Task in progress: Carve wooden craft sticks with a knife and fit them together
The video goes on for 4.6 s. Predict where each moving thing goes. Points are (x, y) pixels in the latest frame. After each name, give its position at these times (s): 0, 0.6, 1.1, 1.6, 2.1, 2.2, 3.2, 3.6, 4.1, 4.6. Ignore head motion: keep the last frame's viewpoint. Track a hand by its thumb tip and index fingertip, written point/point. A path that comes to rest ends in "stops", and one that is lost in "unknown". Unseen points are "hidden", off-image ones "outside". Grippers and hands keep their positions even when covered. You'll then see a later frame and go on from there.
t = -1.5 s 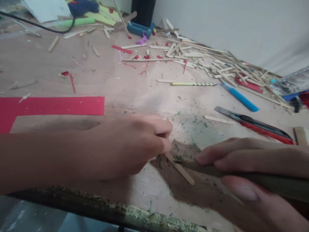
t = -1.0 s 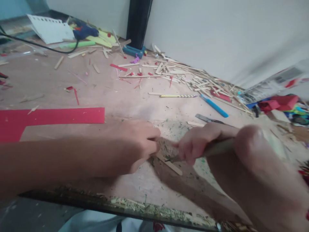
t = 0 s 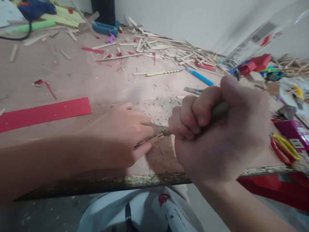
carving knife with olive wooden handle: (215, 113) (216, 113) (212, 116) (211, 119) (203, 128) (199, 123) (188, 106) (167, 116) (161, 120) (164, 121)
wooden craft stick: (153, 140) (155, 138) (157, 137) (159, 135) (159, 134) (159, 135) (157, 137) (158, 137) (161, 135) (162, 135)
left hand: (150, 137)/(136, 145) (151, 136)/(138, 142) (150, 137)/(146, 141) (147, 136)/(145, 142) (145, 137)/(144, 144) (145, 137)/(144, 144) (153, 134)/(144, 142) (152, 134)/(146, 142) (151, 133)/(145, 144) (150, 134)/(142, 144)
right hand: (219, 71)/(218, 125) (214, 63)/(212, 128) (236, 62)/(209, 129) (213, 72)/(209, 130) (188, 90)/(202, 140) (190, 82)/(201, 132) (195, 43)/(188, 111) (171, 37)/(169, 95) (156, 55)/(161, 90) (164, 42)/(169, 93)

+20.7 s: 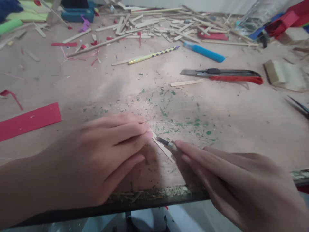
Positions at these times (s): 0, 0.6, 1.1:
left hand: (139, 154)/(152, 144) (142, 149)/(147, 149) (140, 149)/(149, 146)
right hand: (186, 164)/(171, 147) (198, 157)/(178, 148) (194, 159)/(174, 149)

